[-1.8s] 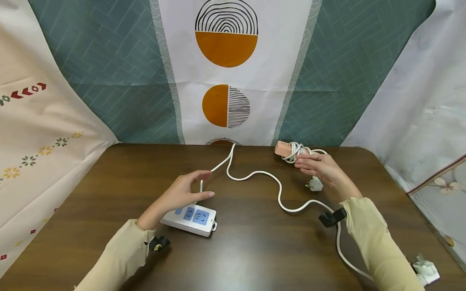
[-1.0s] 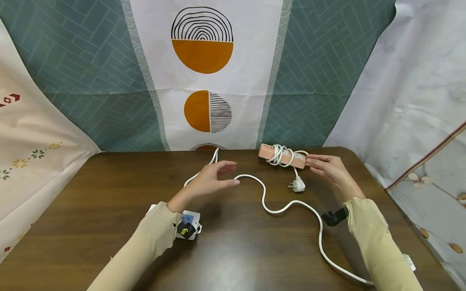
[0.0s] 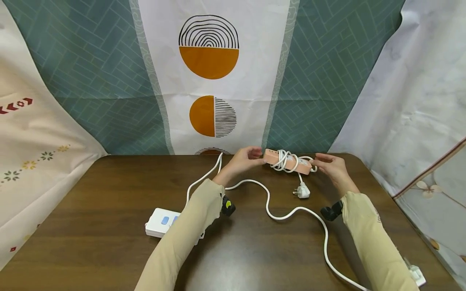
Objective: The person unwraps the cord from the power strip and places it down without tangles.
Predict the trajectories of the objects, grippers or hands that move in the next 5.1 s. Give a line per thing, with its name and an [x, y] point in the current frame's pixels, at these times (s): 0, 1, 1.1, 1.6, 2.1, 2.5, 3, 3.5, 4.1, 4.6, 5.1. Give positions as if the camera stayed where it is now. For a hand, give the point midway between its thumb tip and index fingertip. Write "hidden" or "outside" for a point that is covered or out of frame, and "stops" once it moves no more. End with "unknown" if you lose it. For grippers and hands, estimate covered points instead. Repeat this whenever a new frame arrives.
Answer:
pink power strip with white cord: [288, 162] [287, 162] [288, 162] [288, 163] [289, 159] [288, 157] [289, 156] [286, 161] [280, 162] [272, 155] [271, 149]
left hand: [262, 155] [269, 153] [269, 154] [271, 157] [271, 156] [269, 155] [269, 153] [266, 156] [259, 157] [253, 152] [252, 148]
right hand: [312, 157] [306, 163] [306, 164] [304, 166] [307, 158] [307, 158] [300, 169] [305, 166] [305, 154] [310, 157] [313, 169]

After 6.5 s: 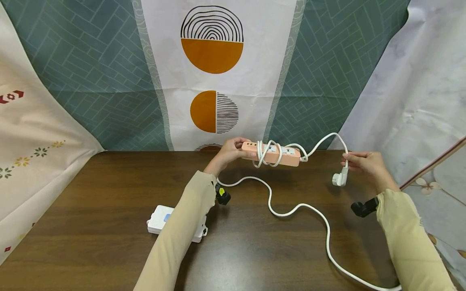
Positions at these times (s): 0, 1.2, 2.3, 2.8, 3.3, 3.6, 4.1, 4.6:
right hand: [343, 156] [388, 147] [398, 181] unknown

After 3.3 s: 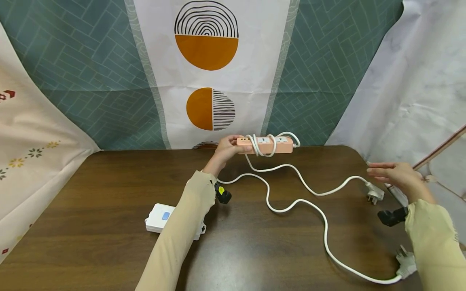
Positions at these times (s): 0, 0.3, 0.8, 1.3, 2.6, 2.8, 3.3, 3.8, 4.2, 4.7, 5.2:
pink power strip with white cord: [265, 145] [266, 145] [267, 144] [269, 144] [275, 144] [274, 144] [272, 148] [271, 150] [269, 153] [267, 153] [262, 149]

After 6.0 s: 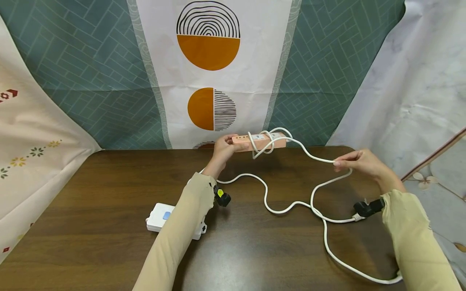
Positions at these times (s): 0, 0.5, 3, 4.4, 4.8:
pink power strip with white cord: [259, 141] [260, 138] [261, 152] [265, 152] [264, 155]
right hand: [333, 165] [338, 170] [349, 155] [287, 143] [286, 140]

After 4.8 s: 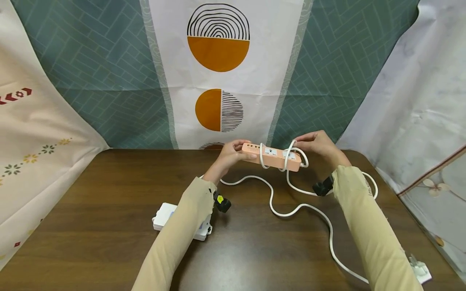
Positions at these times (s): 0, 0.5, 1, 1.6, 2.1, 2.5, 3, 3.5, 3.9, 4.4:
pink power strip with white cord: [271, 157] [271, 155] [269, 149] [270, 144] [272, 148] [273, 157] [271, 162] [269, 160] [266, 157] [259, 151]
left hand: [251, 149] [251, 148] [249, 144] [247, 140] [249, 143] [252, 149] [251, 152] [250, 152] [247, 150] [240, 146]
right hand: [293, 142] [303, 142] [309, 151] [306, 160] [305, 155] [307, 150] [323, 130] [341, 126] [352, 129] [374, 140]

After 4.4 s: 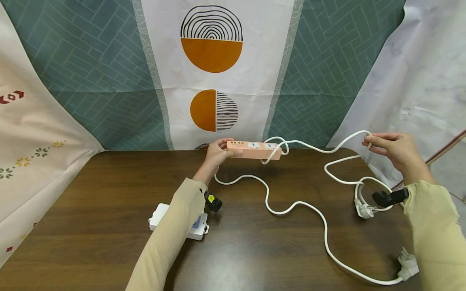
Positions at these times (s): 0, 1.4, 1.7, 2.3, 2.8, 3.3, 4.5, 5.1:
pink power strip with white cord: [254, 150] [242, 150] [246, 150] [256, 152] [263, 151] [268, 152] [281, 162] hidden
left hand: [235, 145] [222, 144] [225, 144] [236, 146] [244, 146] [250, 147] [264, 157] unknown
right hand: [365, 138] [408, 154] [381, 162] [345, 145] [302, 139] [292, 143] [296, 165] unknown

